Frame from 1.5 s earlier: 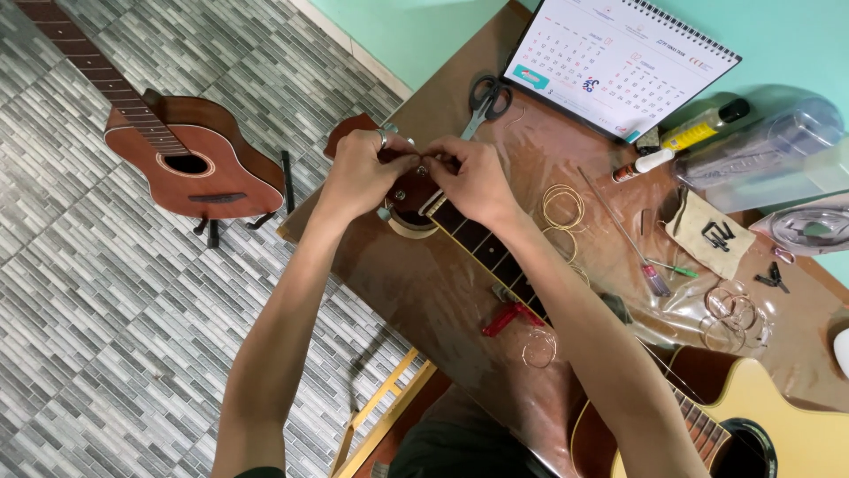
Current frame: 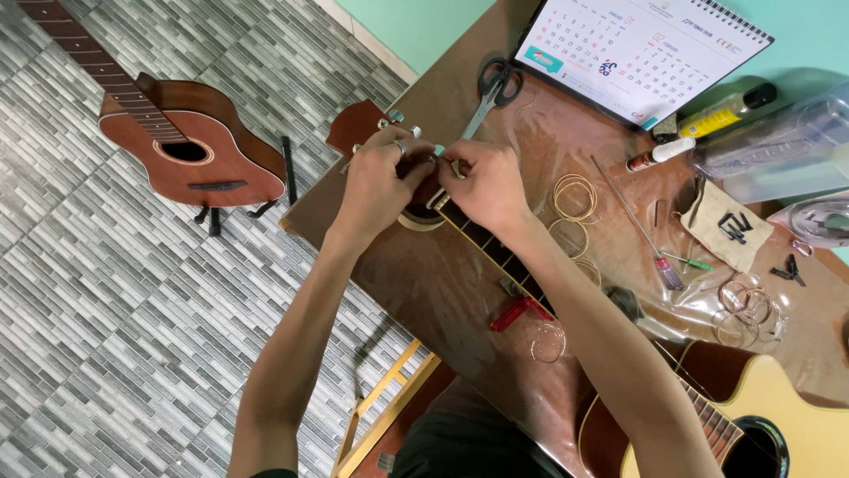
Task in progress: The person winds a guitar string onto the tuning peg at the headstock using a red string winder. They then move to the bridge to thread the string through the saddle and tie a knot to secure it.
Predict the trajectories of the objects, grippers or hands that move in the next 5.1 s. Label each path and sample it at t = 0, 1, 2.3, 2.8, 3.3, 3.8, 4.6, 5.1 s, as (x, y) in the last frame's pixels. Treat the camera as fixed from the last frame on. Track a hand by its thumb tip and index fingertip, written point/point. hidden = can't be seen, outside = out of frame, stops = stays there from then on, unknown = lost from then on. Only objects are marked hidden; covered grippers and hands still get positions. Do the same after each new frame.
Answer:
red string winder: (516, 311) (516, 311) (516, 311) (516, 311) (516, 311) (516, 311) (516, 311) (533, 306)
left hand: (429, 164)/(434, 153) (417, 166)/(423, 157) (421, 164)/(424, 159) (419, 160)/(418, 157) (419, 164)/(420, 158) (422, 155)/(421, 152) (422, 149)/(423, 158) (422, 145)/(423, 146)
right hand: (447, 162)/(443, 157) (443, 167)/(439, 162) (436, 162)/(430, 159) (440, 167)/(436, 153) (438, 159)/(437, 157) (475, 193)/(468, 186) (538, 317)/(535, 342) (493, 320)/(496, 310)

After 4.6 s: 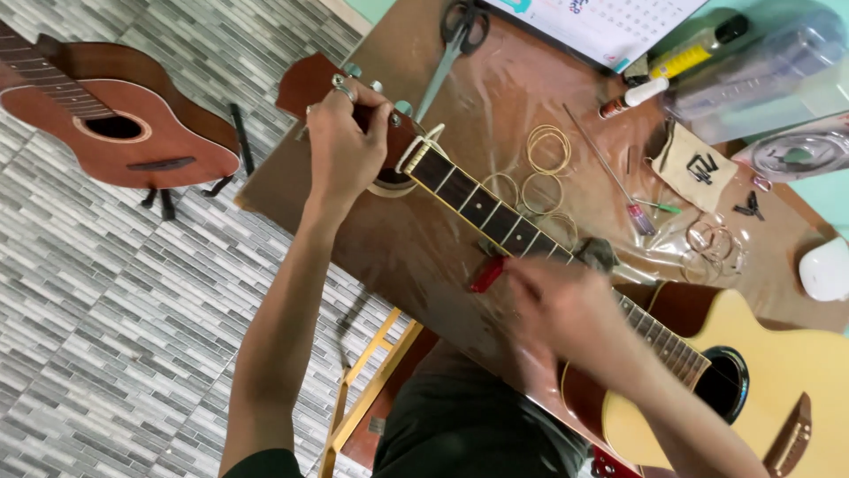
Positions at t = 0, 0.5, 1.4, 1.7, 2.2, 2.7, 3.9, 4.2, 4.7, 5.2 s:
red string winder: (488, 274) (513, 262) (479, 81) (472, 124) (441, 128) (443, 130) (441, 85) (425, 91) (427, 85) (421, 82)
left hand: (384, 104)/(386, 114) (384, 99)/(386, 101) (387, 95)/(385, 97) (386, 101)/(385, 102) (372, 124)/(367, 121) (371, 122)/(370, 122) stops
right hand: (520, 275)/(518, 300) (474, 281)/(476, 270) (476, 72)/(475, 61) (437, 116)/(438, 118) (416, 126)/(404, 119) (420, 131)/(406, 127) (425, 63)/(441, 86) (410, 76)/(428, 99) (414, 48)/(429, 71) (413, 47)/(430, 64)

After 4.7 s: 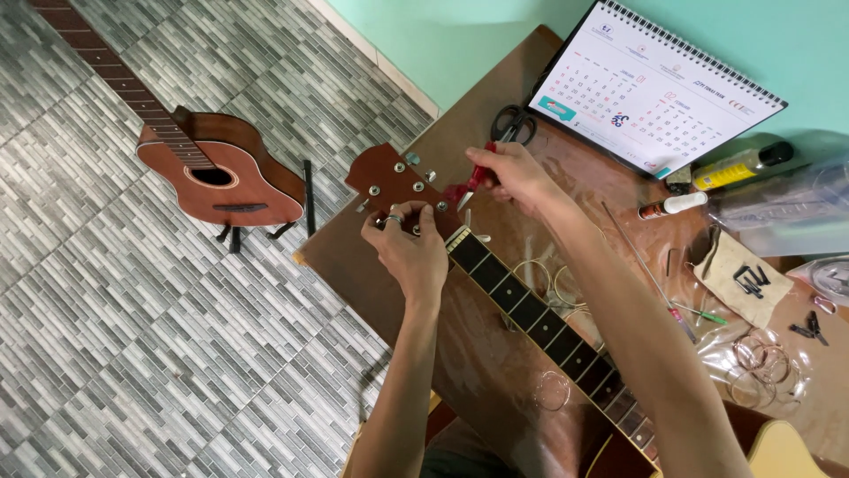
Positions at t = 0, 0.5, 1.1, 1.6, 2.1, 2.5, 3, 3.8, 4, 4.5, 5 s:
red string winder: (474, 179) (469, 178) (458, 176) (467, 179) (469, 186) (468, 181) (457, 172) (458, 172) (470, 180) stops
left hand: (424, 212)/(423, 209) (424, 211)/(424, 209) (424, 212)/(421, 211) (425, 210)/(424, 209) (426, 208)/(422, 210) (428, 207)/(425, 205) (437, 213)/(434, 203) (445, 223)/(433, 205) (447, 222)/(433, 204) (448, 220)/(434, 202) (441, 219)/(434, 201)
right hand: (465, 150)/(477, 169) (465, 150)/(478, 165) (455, 147)/(458, 160) (468, 146)/(477, 165) (471, 171)/(475, 181) (463, 159)/(471, 176) (451, 138)/(457, 153) (448, 143)/(455, 165) (469, 151)/(481, 170) (476, 164)/(481, 176) (467, 160)/(470, 174)

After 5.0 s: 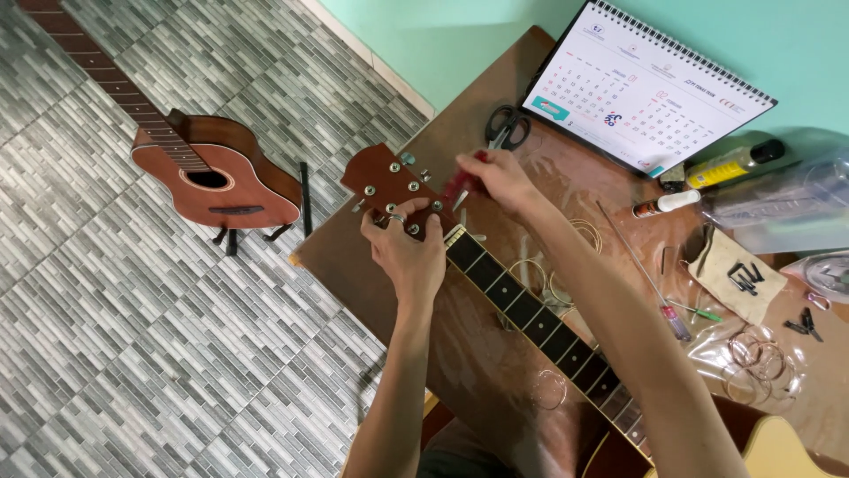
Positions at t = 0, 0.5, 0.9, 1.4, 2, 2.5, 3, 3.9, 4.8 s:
red string winder: (460, 182) (452, 174) (453, 174) (469, 186) (460, 177) (465, 171) (377, 184) (511, 168) (529, 226)
long thin guitar string: (584, 343) (584, 342) (584, 343) (587, 343) (588, 344) (586, 352) (589, 358) (594, 368) (589, 373)
chrome tuning peg: (446, 194) (447, 192) (448, 193) (450, 193) (452, 191) (459, 192) (460, 197) (460, 206) (460, 206)
left hand: (434, 218)/(426, 201) (441, 215)/(423, 207) (441, 217)/(422, 208) (444, 218)/(426, 209) (443, 217)/(427, 207) (448, 213)/(429, 205) (388, 203)/(380, 197) (443, 209)/(418, 208) (552, 333)/(538, 302)
right hand: (460, 160)/(463, 174) (456, 143)/(459, 155) (459, 143)/(458, 154) (477, 162)/(482, 175) (461, 150)/(461, 162) (462, 147)/(464, 152) (406, 136)/(406, 160) (517, 145)/(509, 164) (627, 328)/(649, 321)

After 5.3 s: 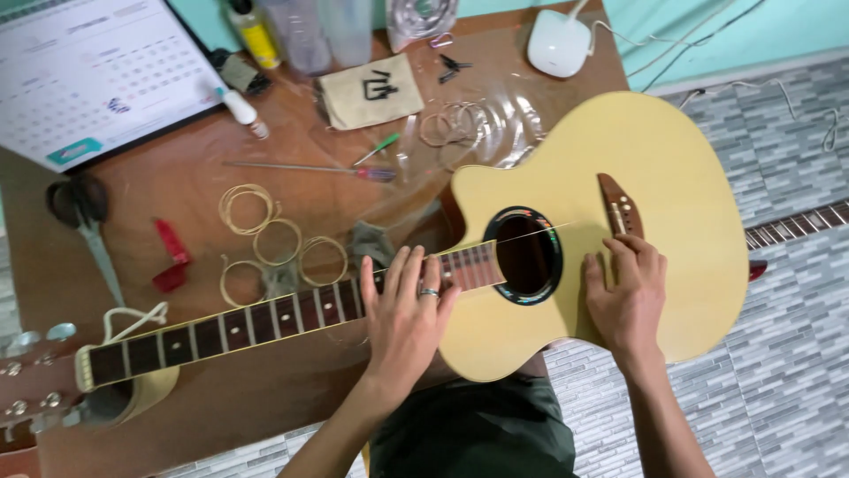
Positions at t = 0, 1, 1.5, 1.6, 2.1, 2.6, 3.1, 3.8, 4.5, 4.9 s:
long thin guitar string: (356, 280) (347, 276) (335, 284) (334, 284) (327, 282) (320, 290) (316, 294) (309, 304) stops
left hand: (458, 284)/(434, 259) (590, 233)/(588, 216) (578, 224)/(584, 208) (576, 220)/(585, 206) (539, 186)/(548, 185) (580, 217)/(582, 224) (598, 225)/(578, 223) (52, 311)/(32, 332) outside outside
right hand: (593, 256)/(608, 239) (580, 219)/(589, 214) (575, 220)/(585, 215) (575, 221)/(585, 215) (584, 217)/(590, 215) (589, 223)/(590, 219) (594, 222)/(580, 218) (603, 206)/(600, 199) (511, 253)/(510, 258) (307, 430)/(306, 401)

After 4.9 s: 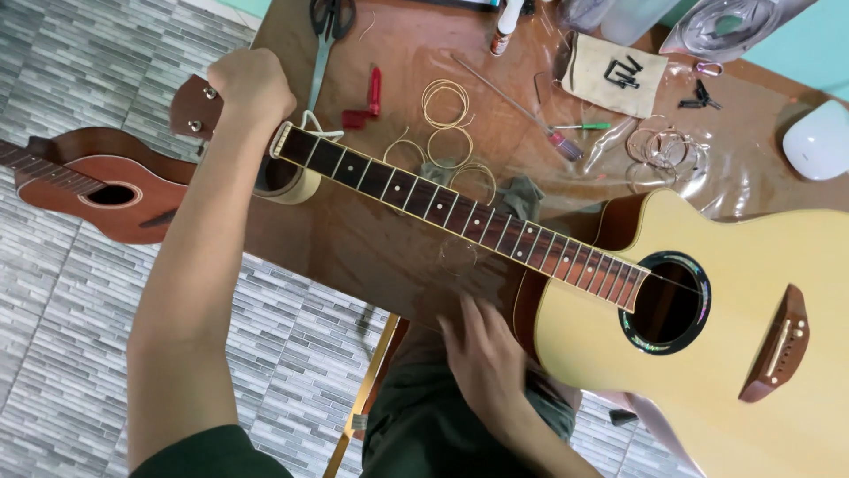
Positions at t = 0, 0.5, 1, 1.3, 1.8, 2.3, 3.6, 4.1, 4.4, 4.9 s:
coiled thin silver guitar string: (458, 256) (482, 350) outside outside outside outside outside outside outside outside
left hand: (275, 100)/(268, 101) (465, 357)/(468, 286) outside outside outside outside outside outside outside outside
right hand: (445, 318)/(462, 295) (488, 356)/(479, 368) outside outside outside outside outside outside outside outside

